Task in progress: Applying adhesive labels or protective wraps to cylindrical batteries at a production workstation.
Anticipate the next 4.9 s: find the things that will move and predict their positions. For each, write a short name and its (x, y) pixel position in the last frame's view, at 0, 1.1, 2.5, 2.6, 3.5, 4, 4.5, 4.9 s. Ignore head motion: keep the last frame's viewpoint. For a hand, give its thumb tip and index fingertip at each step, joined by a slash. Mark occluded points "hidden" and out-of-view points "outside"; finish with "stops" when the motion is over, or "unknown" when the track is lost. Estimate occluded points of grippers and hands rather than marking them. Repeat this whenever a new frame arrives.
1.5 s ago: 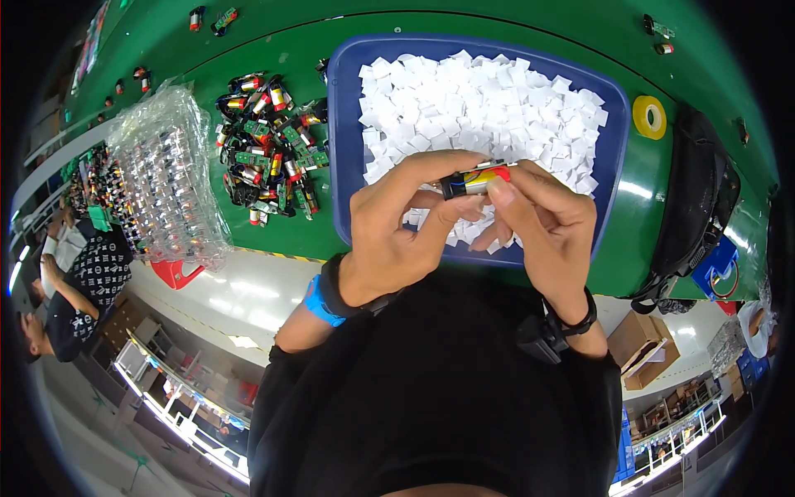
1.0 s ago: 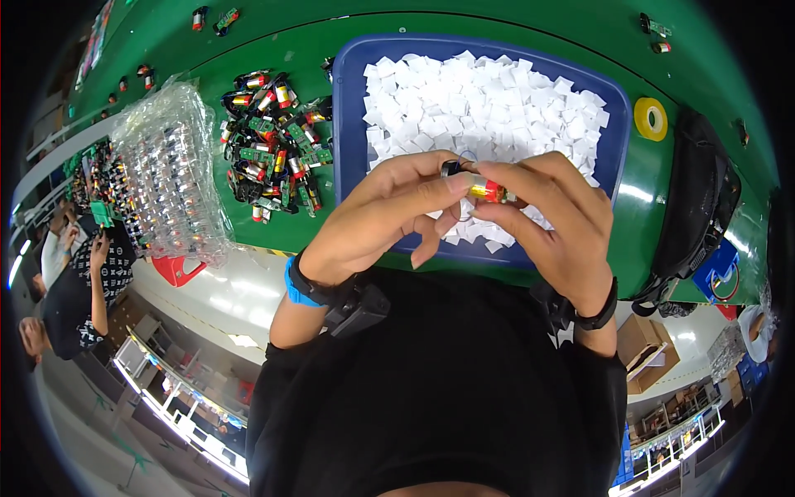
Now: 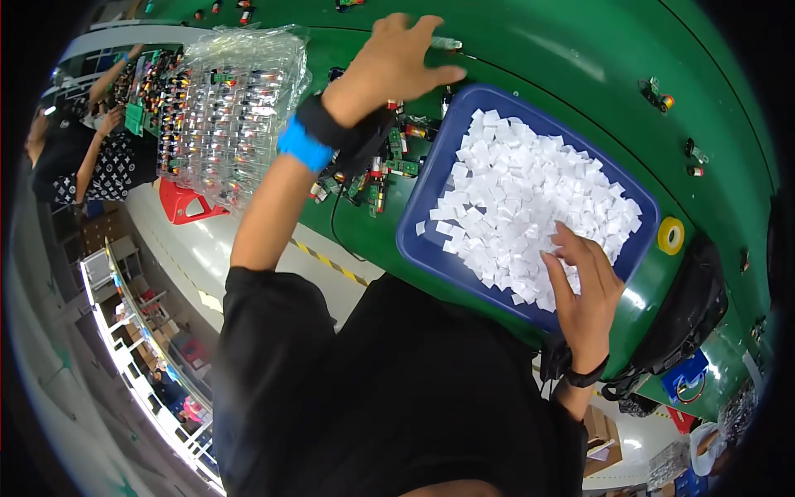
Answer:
battery with circuit board: (441, 43) (426, 58) stops
battery with circuit board: hidden hidden (594, 241) (595, 239) (567, 245) (571, 240) (588, 241) (586, 249)
left hand: (457, 45)/(439, 24) (210, 67)/(199, 58) (509, 257)/(523, 242) (515, 249)/(529, 218) (522, 254)/(540, 224) (528, 264)/(540, 231) (525, 264)/(538, 224) (523, 262)/(548, 238)
right hand: (550, 256)/(561, 225) (544, 255)/(549, 234) (547, 269)/(564, 256) (549, 270)/(566, 256) (549, 276)/(553, 252) (551, 269)/(556, 241) (531, 272)/(556, 255) (541, 266)/(539, 250)

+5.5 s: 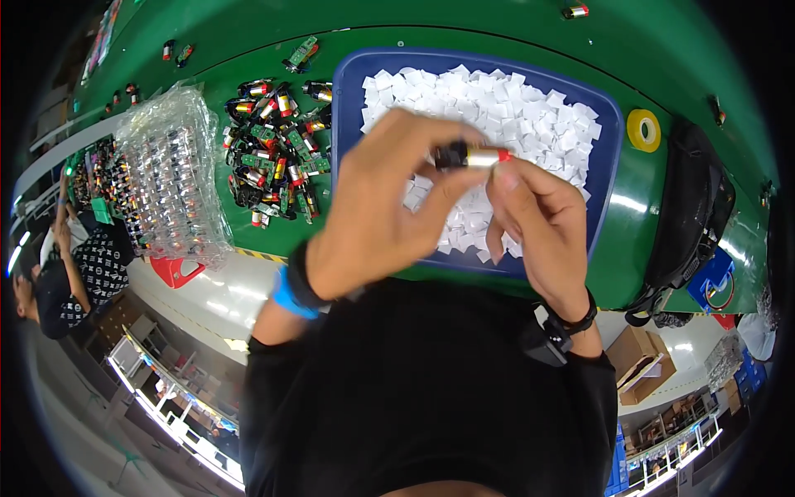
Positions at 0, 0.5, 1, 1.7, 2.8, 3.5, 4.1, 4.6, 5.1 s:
battery with circuit board: (470, 155) (388, 6) outside hidden hidden hidden hidden hidden hidden
battery with circuit board: hidden outside (524, 126) (484, 191) (498, 184) (497, 194) (484, 224) (470, 192) (489, 212)
left hand: (472, 159)/(471, 122) outside (488, 121)/(490, 107) (461, 209)/(472, 190) (470, 192)/(469, 175) (471, 196)/(475, 163) (475, 194)/(478, 179) (451, 193)/(454, 168) (455, 213)/(461, 197)
right hand: (491, 186)/(471, 164) (510, 202)/(502, 173) (536, 167)/(548, 137) (507, 220)/(516, 213) (500, 184)/(515, 160) (516, 193)/(513, 165) (490, 241)/(491, 202) (483, 227)/(486, 159) (480, 232)/(486, 168)

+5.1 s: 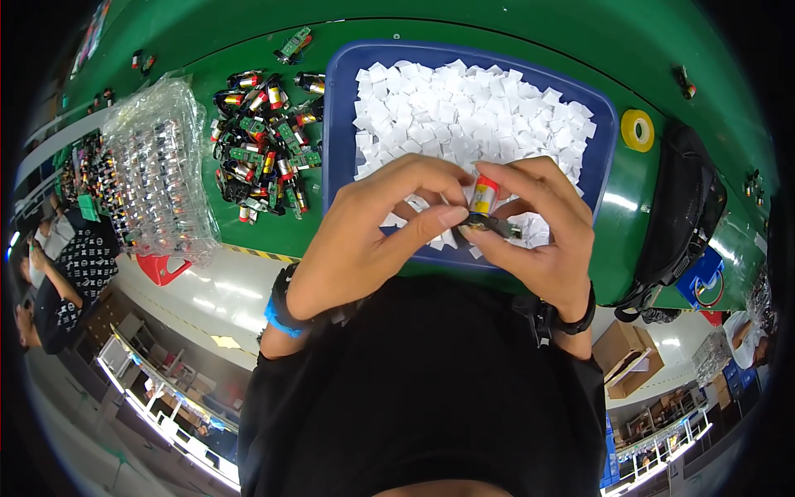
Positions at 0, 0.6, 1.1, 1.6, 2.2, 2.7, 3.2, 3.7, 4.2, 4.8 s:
battery with circuit board: (484, 209) (489, 211) (489, 222) (490, 219) (485, 219) (491, 220) (485, 231) (469, 233) (474, 201) (470, 209)
left hand: (450, 210)/(457, 194) (461, 225)/(462, 216) (461, 241)/(462, 232) (463, 227)/(466, 206) (456, 208)/(455, 196) (460, 231)/(464, 208) (453, 233)/(460, 218) (449, 211)/(450, 201) (457, 210)/(451, 196) (451, 210)/(444, 193)
right hand: (475, 229)/(483, 165) (485, 237)/(480, 177) (476, 261)/(481, 189) (475, 240)/(490, 185) (474, 240)/(476, 186) (467, 263)/(499, 190) (466, 268)/(491, 200) (466, 257)/(472, 208) (488, 223)/(494, 199) (480, 228)/(486, 205)

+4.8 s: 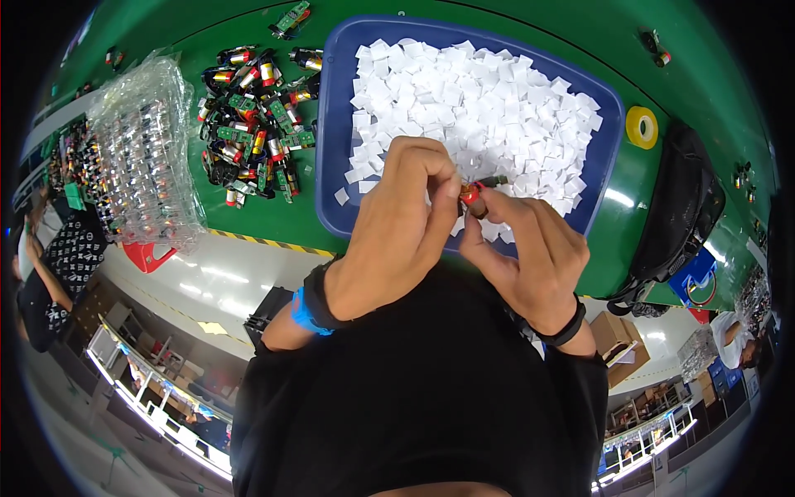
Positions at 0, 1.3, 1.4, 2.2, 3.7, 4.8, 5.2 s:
battery with circuit board: (476, 195) (486, 202) (485, 203) (472, 211) (477, 195) (495, 210) (492, 210)
left hand: (456, 195)/(450, 177) (467, 190)/(462, 184) (466, 189)/(462, 183) (452, 213)/(465, 185) (465, 219)/(467, 172) (468, 247)/(475, 193) (463, 237)/(474, 183)
right hand: (484, 215)/(493, 191) (488, 217)/(500, 180) (484, 222)/(498, 186) (489, 238)/(497, 219) (493, 229)/(518, 203) (509, 228)/(501, 219) (509, 224)/(500, 225)

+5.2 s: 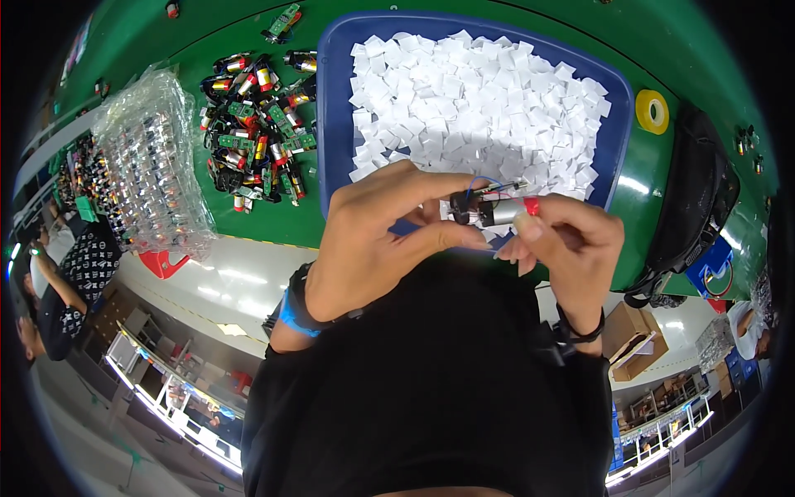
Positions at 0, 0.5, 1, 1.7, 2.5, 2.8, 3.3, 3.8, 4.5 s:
battery with circuit board: (492, 206) (490, 206) (476, 202) outside outside stops
battery with circuit board: hidden hidden hidden outside (389, 41) (482, 140) (502, 159) (501, 162) (501, 190)
small white adhesive label: hidden hidden hidden hidden hidden (486, 164) (506, 185) hidden hidden
left hand: (468, 234)/(475, 177) (476, 229)/(487, 181) (478, 217)/(485, 192) outside (368, 50)/(362, 6) (446, 162)/(444, 164) (472, 190)/(479, 167) (470, 179)/(467, 161) (470, 189)/(476, 171)
right hand: (515, 218)/(506, 219) (508, 209)/(500, 202) (495, 223)/(498, 178) (510, 169)/(524, 79) (493, 181)/(500, 136) (500, 177)/(498, 172) (516, 189)/(524, 174) (527, 190)/(534, 177) (505, 215)/(515, 181)

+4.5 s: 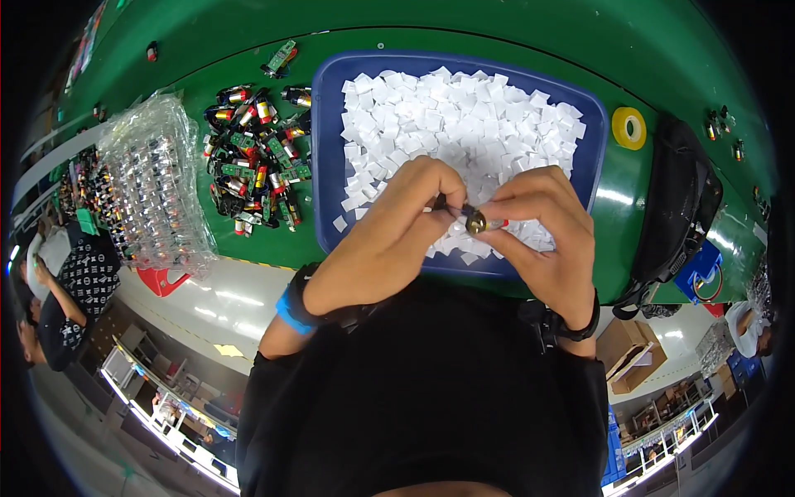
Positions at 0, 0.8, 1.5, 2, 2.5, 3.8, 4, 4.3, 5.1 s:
battery with circuit board: (473, 217) (464, 213) (454, 208) (460, 197) outside outside outside outside hidden
battery with circuit board: outside outside outside outside outside (512, 170) (486, 195) (476, 182) (466, 191)
small white adhesive label: hidden hidden hidden hidden hidden (507, 204) (487, 221) (488, 204) hidden
left hand: (450, 216)/(455, 199) (456, 236)/(468, 197) (447, 224)/(447, 181) (458, 220)/(457, 178) outside (451, 199)/(452, 172) (459, 203)/(463, 193) (461, 197)/(462, 185) (447, 198)/(449, 183)
right hand: (483, 238)/(489, 208) (486, 227)/(482, 210) (471, 230)/(491, 201) (476, 214)/(485, 173) (492, 219)/(494, 164) (517, 204)/(511, 214) (491, 227)/(498, 221) (492, 217)/(508, 206) (477, 211)/(483, 172)

